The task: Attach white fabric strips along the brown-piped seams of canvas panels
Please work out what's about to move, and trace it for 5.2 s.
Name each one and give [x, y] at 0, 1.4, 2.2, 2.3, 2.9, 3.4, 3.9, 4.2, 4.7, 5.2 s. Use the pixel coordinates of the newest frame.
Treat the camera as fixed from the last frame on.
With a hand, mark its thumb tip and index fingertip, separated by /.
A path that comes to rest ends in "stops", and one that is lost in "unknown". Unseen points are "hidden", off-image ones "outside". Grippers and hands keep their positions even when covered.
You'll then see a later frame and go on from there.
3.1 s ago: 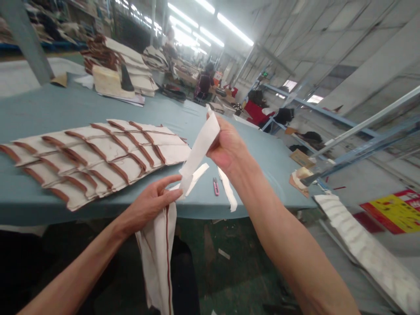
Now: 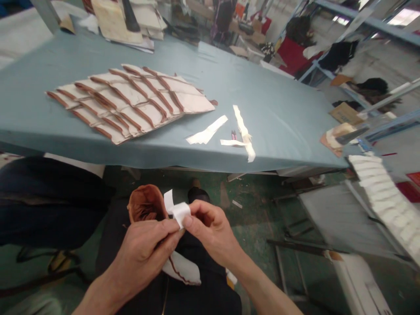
brown-piped canvas panel: [164, 249] [152, 271] [148, 270] [145, 263] [134, 254] [151, 237] [161, 240] [156, 238] [155, 239] [152, 240]
white fabric strip: [178, 211] [179, 234] [166, 233] [167, 232] [166, 247] [181, 219] [187, 220] [170, 223] stops
left hand: [179, 228]/[179, 239] [156, 230]/[165, 238] [152, 226]/[155, 236] [132, 220]/[145, 230] [89, 234]/[113, 256] [143, 241]/[152, 245] [151, 228]/[167, 235] [153, 224]/[165, 230] [152, 225]/[169, 224] [151, 224]/[167, 224]
right hand: [179, 219]/[182, 223] [167, 234]/[175, 229] [158, 235]/[174, 236] [159, 232]/[173, 236] [161, 241]/[162, 246] [179, 225]/[182, 225] [184, 224]/[185, 230] [163, 226]/[169, 230] stops

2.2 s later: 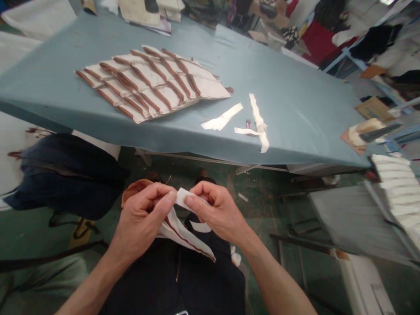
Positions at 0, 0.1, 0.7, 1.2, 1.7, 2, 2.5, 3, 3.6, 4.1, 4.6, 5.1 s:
brown-piped canvas panel: [171, 227] [167, 222] [155, 219] [169, 206] [181, 206] [177, 203] [175, 205] [172, 206] [174, 207] [158, 191] [152, 190] [154, 187]
white fabric strip: [186, 199] [187, 199] [181, 218] [195, 196] [205, 191] [190, 192] [188, 193] [187, 195] [186, 194] [186, 194] [181, 196] [187, 214]
left hand: [174, 192]/[175, 203] [158, 184]/[166, 198] [122, 192]/[137, 217] [164, 207]/[170, 213] [173, 194]/[185, 204] [175, 191]/[183, 199] [173, 192]/[186, 195] [171, 193]/[184, 196] [175, 196]/[182, 198] [176, 196]/[183, 198] [175, 197]/[183, 200] [175, 200]/[184, 202]
right hand: [181, 197]/[192, 204] [182, 195]/[191, 204] [177, 212]/[177, 217] [194, 200]/[195, 202] [203, 193]/[202, 201] [184, 193]/[188, 199] [182, 191]/[188, 197] [180, 194]/[187, 199] [180, 191]/[185, 196] [182, 190]/[188, 198] [182, 191]/[191, 201] [182, 192]/[190, 202]

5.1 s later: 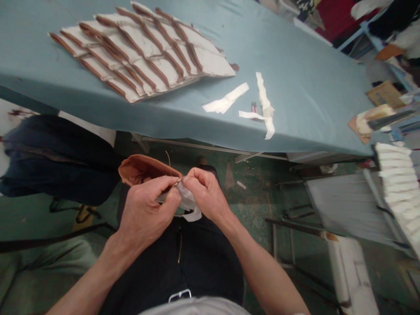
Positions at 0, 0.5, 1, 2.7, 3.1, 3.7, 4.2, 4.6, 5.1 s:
brown-piped canvas panel: [151, 173] [198, 226] [175, 210] [200, 219] [211, 225] [206, 227] [176, 217] [170, 195] [164, 196]
white fabric strip: [188, 201] [185, 212] [190, 212] [188, 229] [203, 249] [193, 246] [193, 214] [174, 184] [168, 182]
left hand: [175, 187]/[184, 190] [170, 185]/[176, 194] [176, 187]/[183, 198] [173, 196]/[190, 194] [197, 187]/[172, 214] [196, 204]/[178, 218] [182, 179]/[162, 201] [154, 159]/[145, 182] [144, 158]/[134, 172]
right hand: [181, 179]/[190, 189] [179, 177]/[189, 196] [196, 189]/[202, 182] [180, 190]/[197, 194] [203, 207]/[219, 216] [203, 203]/[205, 213] [198, 168]/[198, 176] [218, 193]/[210, 206] [186, 201]/[181, 218]

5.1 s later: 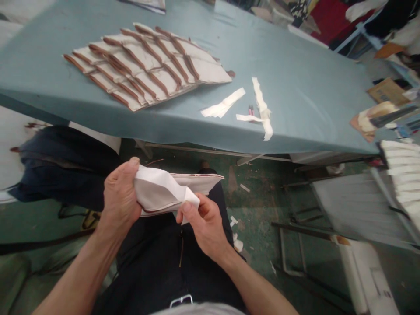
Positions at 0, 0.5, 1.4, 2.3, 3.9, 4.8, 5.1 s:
brown-piped canvas panel: [164, 197] [147, 198] [186, 216] [209, 217] outside hidden hidden
white fabric strip: [167, 183] [167, 188] [221, 247] hidden hidden hidden hidden
brown-piped canvas panel: [211, 72] [211, 72] [211, 72] [211, 72] [211, 72] [206, 70] [212, 36]
left hand: [145, 161]/[136, 175] [135, 164]/[131, 178] [209, 255]/[184, 303] [264, 289]/[247, 286] outside [178, 71]/[179, 66] [182, 75]/[181, 79]
right hand: [184, 200]/[181, 218] [214, 198]/[222, 215] [238, 189]/[233, 200] [195, 190]/[207, 205] unknown

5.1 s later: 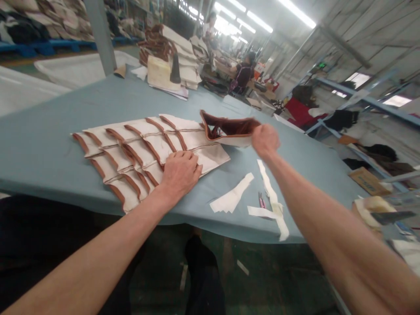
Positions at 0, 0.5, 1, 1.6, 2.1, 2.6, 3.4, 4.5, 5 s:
brown-piped canvas panel: [231, 131] outside outside hidden hidden hidden hidden hidden hidden
left hand: [200, 166]/[197, 165] [211, 160]/[205, 175] unknown

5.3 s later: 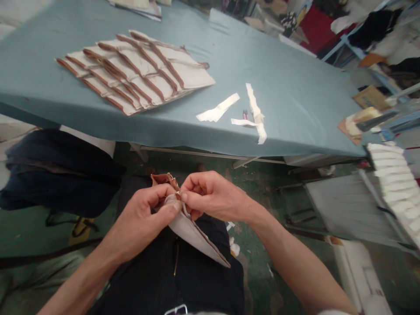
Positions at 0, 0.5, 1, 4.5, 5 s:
brown-piped canvas panel: [189, 226] [190, 224] [189, 222] [182, 174] hidden
pink thread snips: [245, 115] [245, 115] [245, 115] [211, 161] [200, 182]
left hand: [182, 204]/[175, 216] [183, 203]/[175, 212] [180, 200]/[176, 213] [170, 159]/[176, 173] unknown
right hand: [179, 205]/[184, 204] [180, 202]/[186, 205] [183, 198]/[189, 208] [201, 165]/[207, 171] [193, 185]/[199, 191]

